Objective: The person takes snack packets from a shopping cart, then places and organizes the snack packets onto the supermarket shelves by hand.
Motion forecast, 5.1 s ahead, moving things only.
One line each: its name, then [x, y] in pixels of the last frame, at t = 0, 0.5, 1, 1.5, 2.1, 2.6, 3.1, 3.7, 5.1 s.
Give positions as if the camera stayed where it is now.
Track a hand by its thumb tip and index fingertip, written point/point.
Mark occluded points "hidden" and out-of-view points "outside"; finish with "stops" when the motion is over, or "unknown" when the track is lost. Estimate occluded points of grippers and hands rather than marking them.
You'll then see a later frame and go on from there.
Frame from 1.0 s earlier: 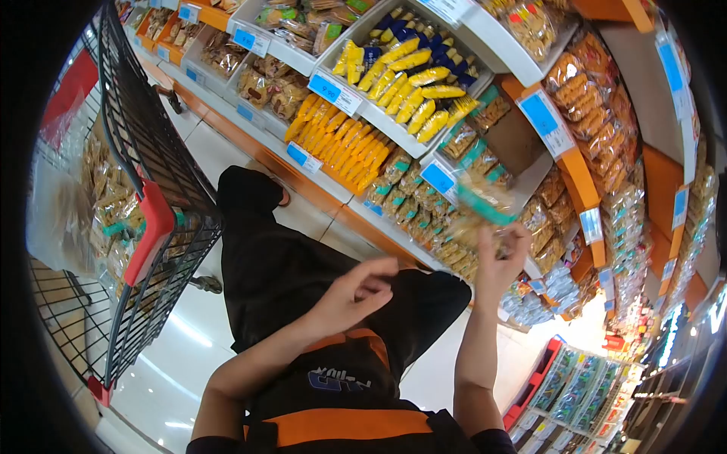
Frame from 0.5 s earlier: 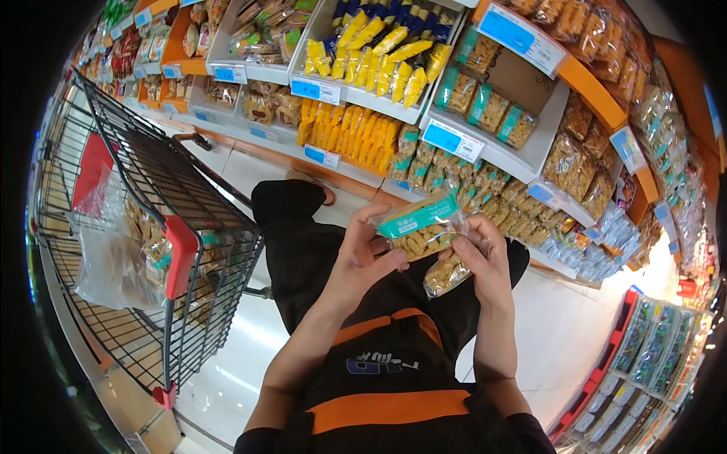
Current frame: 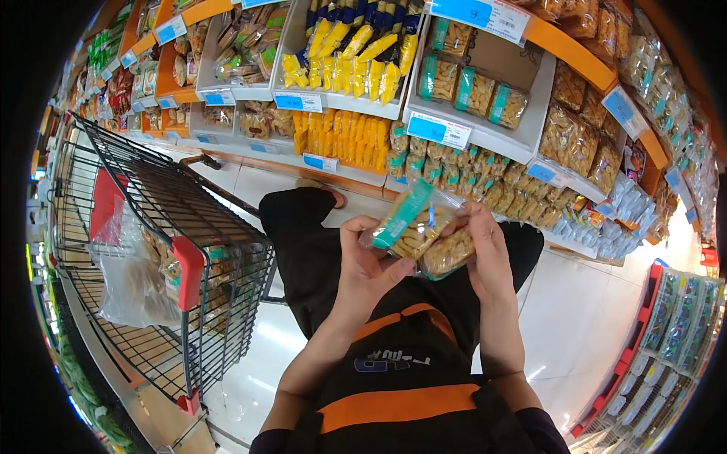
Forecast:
clear snack packet with teal band: [410, 221] [371, 215] [372, 237] [369, 238] [359, 235] [366, 240] [445, 250] [477, 249] [455, 257]
clear snack packet with teal band: [449, 252] [450, 243] [452, 234] [450, 233] [448, 245] [448, 259] [487, 273] [508, 264] [486, 272]
left hand: [410, 262]/[378, 219] [347, 241]/[312, 188] [342, 251]/[335, 192] [342, 251]/[336, 193] [344, 244]/[334, 187] [351, 251]/[349, 196] [451, 227]/[474, 194] [471, 118]/[477, 102] [481, 95]/[482, 70]
right hand: [472, 214]/[459, 216] [484, 249]/[463, 211] [476, 249]/[471, 211] [463, 264]/[475, 210] [454, 263]/[469, 210] [449, 271]/[458, 218] [482, 277]/[464, 222] [509, 259]/[493, 231] [480, 270]/[471, 239]

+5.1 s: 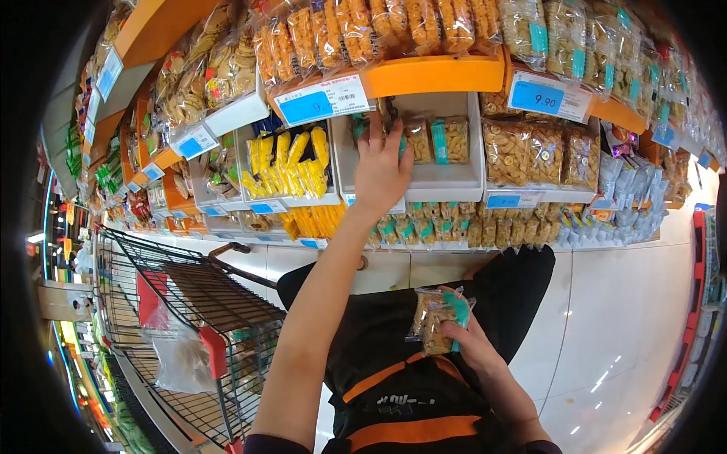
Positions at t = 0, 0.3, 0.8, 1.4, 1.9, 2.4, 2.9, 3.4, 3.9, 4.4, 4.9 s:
clear snack packet with teal band: [429, 311] [440, 308] [425, 269] [411, 114] [406, 103] stops
clear snack packet with teal band: [445, 327] [456, 325] [443, 300] [425, 110] [426, 109] [433, 101] [428, 103] [422, 106] [415, 109] stops
left hand: [406, 149]/[399, 123] [407, 150]/[402, 126] [388, 301]/[385, 273] [362, 334]/[358, 310] [338, 323]/[333, 301] [336, 330]/[329, 310] [343, 328]/[336, 307] [352, 310]/[351, 292] [356, 221]/[365, 214] [357, 204]/[364, 197] [363, 211]/[369, 203]
right hand: [442, 325]/[441, 292] [456, 323]/[452, 290] [448, 285]/[454, 246] [411, 94]/[434, 76] [421, 85]/[439, 69] [445, 89]/[441, 65] [399, 103]/[409, 74] [383, 117]/[401, 85] [393, 216]/[390, 176] [395, 216]/[389, 183] [390, 219]/[387, 184]

